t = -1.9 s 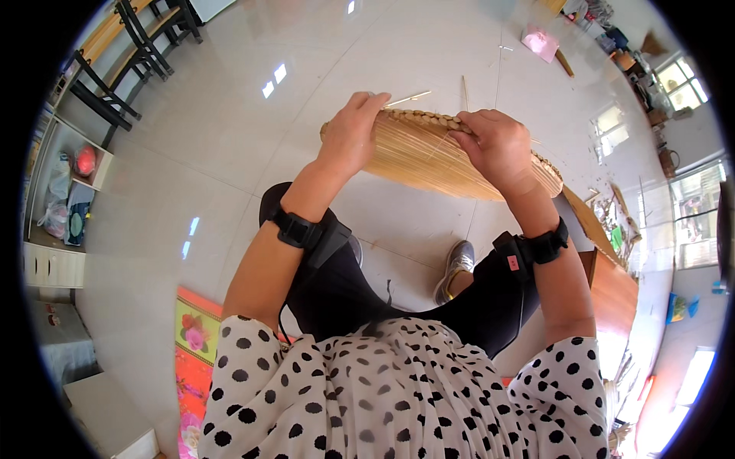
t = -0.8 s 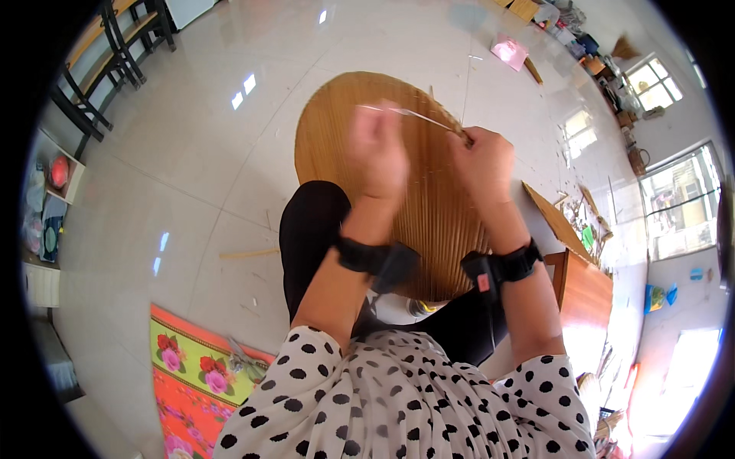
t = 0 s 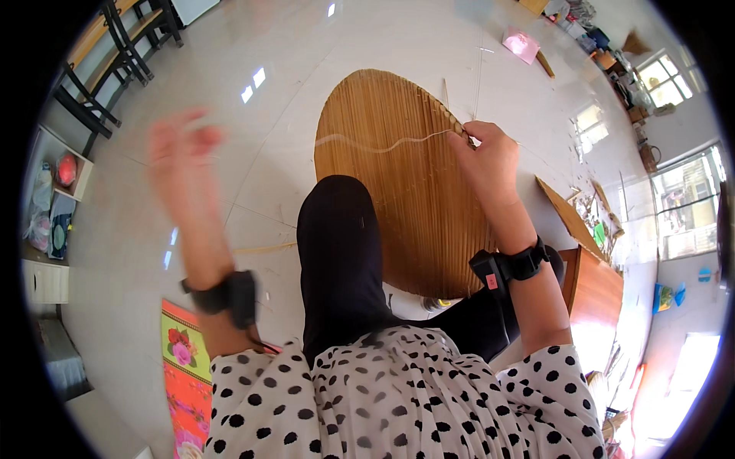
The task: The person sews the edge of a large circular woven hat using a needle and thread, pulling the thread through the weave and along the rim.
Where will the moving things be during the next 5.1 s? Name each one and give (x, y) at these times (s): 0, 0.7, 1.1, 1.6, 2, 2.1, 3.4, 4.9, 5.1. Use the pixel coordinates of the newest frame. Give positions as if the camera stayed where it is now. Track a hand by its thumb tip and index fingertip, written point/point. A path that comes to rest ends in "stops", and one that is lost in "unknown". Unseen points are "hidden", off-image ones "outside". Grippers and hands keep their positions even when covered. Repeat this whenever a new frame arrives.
round woven straw hat: (408, 184) (398, 187) (384, 183) (380, 177) (362, 154) (361, 154) (392, 152) stops
sewing needle: hidden hidden hidden (386, 195) (374, 161) (370, 160) (427, 161) (427, 166) (422, 167)
white thread: (373, 148) (335, 134) (339, 202) (398, 179) (395, 170) (395, 171) (317, 191) (315, 191) (342, 182)
left hand: (184, 127)/(187, 122) (237, 139)/(242, 120) (239, 178)/(243, 159) (382, 200)/(388, 203) (379, 183)/(378, 191) (377, 184)/(375, 191) (410, 180)/(407, 181) (408, 180)/(409, 172) unknown
right hand: (456, 136)/(468, 134) (443, 164)/(456, 147) (420, 169)/(433, 153) (421, 174)/(434, 162) (406, 181)/(417, 170) (407, 181)/(418, 172) (444, 172)/(455, 163) stops

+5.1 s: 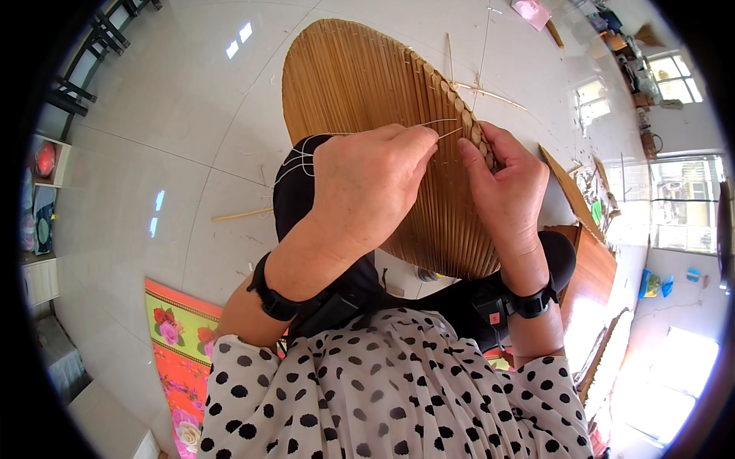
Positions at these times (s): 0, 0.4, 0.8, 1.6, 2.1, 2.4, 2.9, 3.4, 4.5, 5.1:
round woven straw hat: (396, 115) (397, 120) (356, 144) (310, 202) (316, 170) (323, 164) (332, 164) (318, 182) (339, 190) (341, 190)
sewing needle: (443, 135) (430, 138) (392, 174) (276, 276) (342, 219) (346, 213) (339, 206) (327, 230) (299, 259) (300, 258)
white thread: (334, 149) (423, 127) (338, 145) (232, 235) (278, 157) (282, 155) (278, 158) (275, 161) (263, 226) (266, 229)
right hand: (466, 143)/(477, 128) (447, 152)/(461, 129) (410, 191)/(424, 169) (346, 312)/(333, 249) (374, 256)/(379, 211) (388, 232)/(392, 200) (388, 223)/(389, 192) (363, 257)/(367, 219) (365, 283)/(346, 230) (364, 279)/(344, 231)

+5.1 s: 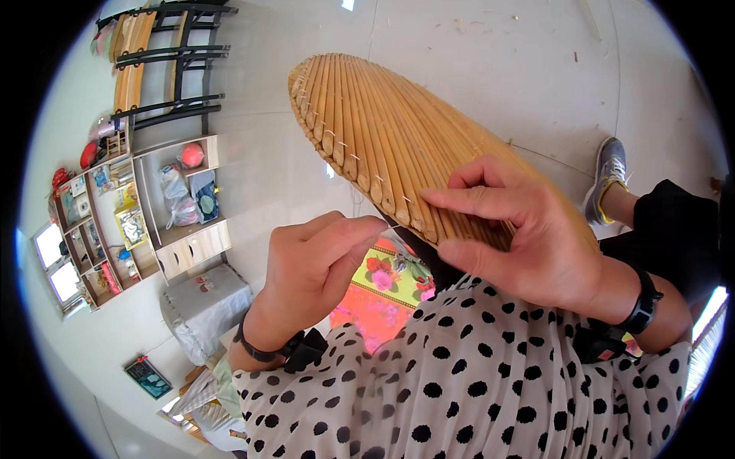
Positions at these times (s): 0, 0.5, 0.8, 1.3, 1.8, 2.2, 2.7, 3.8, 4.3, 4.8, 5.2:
round woven straw hat: (419, 155) (413, 160) (413, 154) (411, 156) (529, 184) (507, 165) (542, 161) (505, 148) (459, 187) (472, 176) (457, 179)
sewing needle: (393, 227) (387, 229) (379, 228) (376, 237) hidden hidden hidden hidden (432, 169) (465, 135) (449, 138)
white thread: (354, 204) hidden hidden hidden hidden hidden hidden hidden (433, 159) (435, 155) (437, 152)
left hand: (365, 239)/(377, 228) (353, 251)/(384, 223) (345, 249)/(375, 222) (344, 255)/(375, 232) (317, 224)/(321, 207) (324, 191)/(330, 158) (322, 159)/(325, 131) (337, 172)/(340, 153) (409, 169)/(414, 162) (433, 146)/(433, 138) (423, 156)/(435, 147)
right hand: (449, 257)/(428, 202) (442, 242)/(420, 202) (435, 235)/(413, 201) (433, 254)/(412, 204) (405, 258)/(399, 233) (361, 208)/(360, 171) (397, 219)/(405, 188) (402, 215)/(403, 192) (496, 221)/(489, 168) (483, 160)/(504, 126) (476, 157)/(508, 164)

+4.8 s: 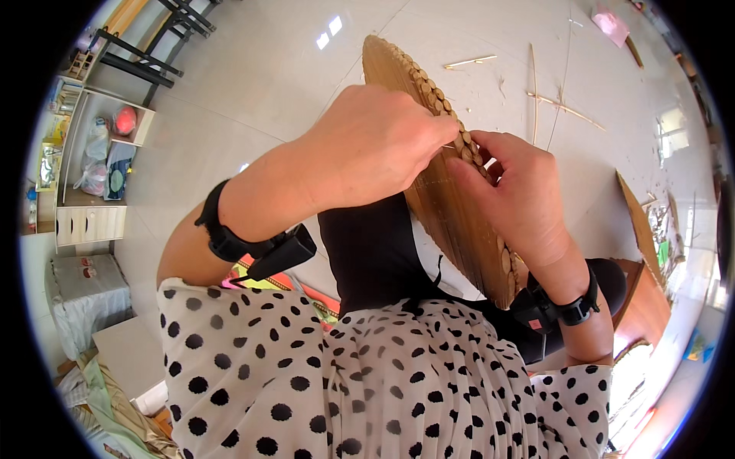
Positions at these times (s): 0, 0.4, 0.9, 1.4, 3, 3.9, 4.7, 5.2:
round woven straw hat: (442, 178) (432, 177) (444, 171) (464, 186) (394, 150) (392, 171) (429, 177) (447, 175)
sewing needle: (450, 146) (442, 143) (431, 139) (479, 153) (401, 193) (353, 223) (429, 167) (455, 148)
white thread: (431, 151) (434, 148) (438, 144) (333, 173) (347, 145) (334, 200) (424, 151) (441, 134)
left hand: (424, 149)/(427, 142) (413, 154)/(424, 150) (393, 149)/(403, 143) (453, 165)/(456, 161) (370, 211)/(376, 206) (324, 245)/(344, 226) (394, 182)/(409, 172) (412, 166)/(429, 154)
right hand: (458, 165)/(472, 149) (452, 162)/(472, 172) (486, 157)/(503, 163) (500, 159)/(518, 162) (425, 194)/(446, 197) (406, 252)/(394, 191) (463, 170)/(475, 162) (485, 155)/(501, 149)

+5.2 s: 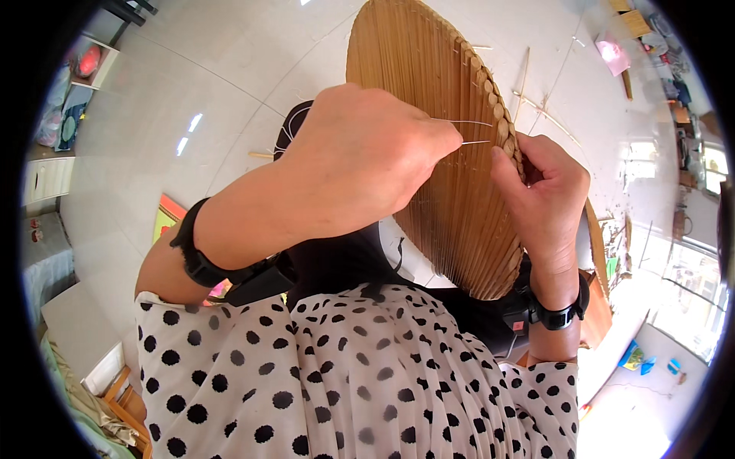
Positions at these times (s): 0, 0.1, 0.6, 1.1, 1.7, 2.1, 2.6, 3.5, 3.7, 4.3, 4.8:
round woven straw hat: (448, 166) (451, 166) (448, 168) (447, 169) (447, 167) (440, 161) (405, 135) (388, 148) (391, 149) (391, 156) (389, 159)
sewing needle: (474, 142) (480, 140) (476, 141) (474, 142) (474, 144) (449, 148) (409, 168) (333, 206) (330, 211) (338, 218) (338, 222)
white thread: (462, 122) (288, 136) (289, 138) (290, 135) (292, 131) (447, 133) (397, 146) (315, 172) (311, 177) hidden hidden
left hand: (417, 151)/(442, 142) (423, 149)/(444, 141) (422, 151)/(442, 141) (422, 150)/(443, 141) (422, 150)/(441, 142) (390, 152)/(410, 144) (360, 169)/(382, 162) (292, 216)/(317, 203) (292, 220)/(318, 207) (317, 224)/(329, 214) (320, 225)/(334, 218)
right hand: (497, 156)/(514, 153) (498, 157)/(512, 152) (493, 158)/(507, 153) (491, 159)/(506, 157) (492, 159)/(503, 152) (471, 165)/(481, 167) (429, 186)/(446, 184) (385, 241)/(389, 190) (388, 241)/(388, 196) (383, 247)/(383, 201) (385, 252)/(381, 204)

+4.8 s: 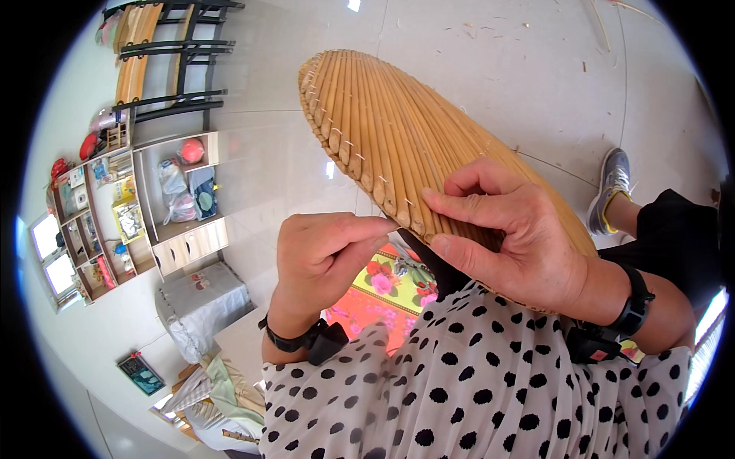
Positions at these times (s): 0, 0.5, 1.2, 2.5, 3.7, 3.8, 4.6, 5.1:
round woven straw hat: (416, 155) (416, 159) (422, 159) (403, 124) (405, 100) (395, 94) (393, 99) (374, 90)
sewing needle: (399, 229) (389, 227) (395, 229) (415, 168) (436, 155) (429, 152) hidden hidden
white thread: hidden hidden hidden (355, 133) (354, 126) (351, 128) (343, 125) (335, 129)
left hand: (384, 236)/(390, 227) (367, 236)/(376, 229) (379, 234)/(386, 228) (392, 181)/(398, 174) (417, 163)/(419, 155) (420, 158)/(413, 151) (407, 172)/(400, 167) (428, 156)/(411, 154)
right hand: (442, 251)/(429, 201) (442, 244)/(427, 202) (439, 249)/(432, 204) (462, 202)/(491, 191) (462, 180)/(491, 183) (462, 180)/(491, 183) (454, 169)/(483, 170) (453, 168)/(478, 172)

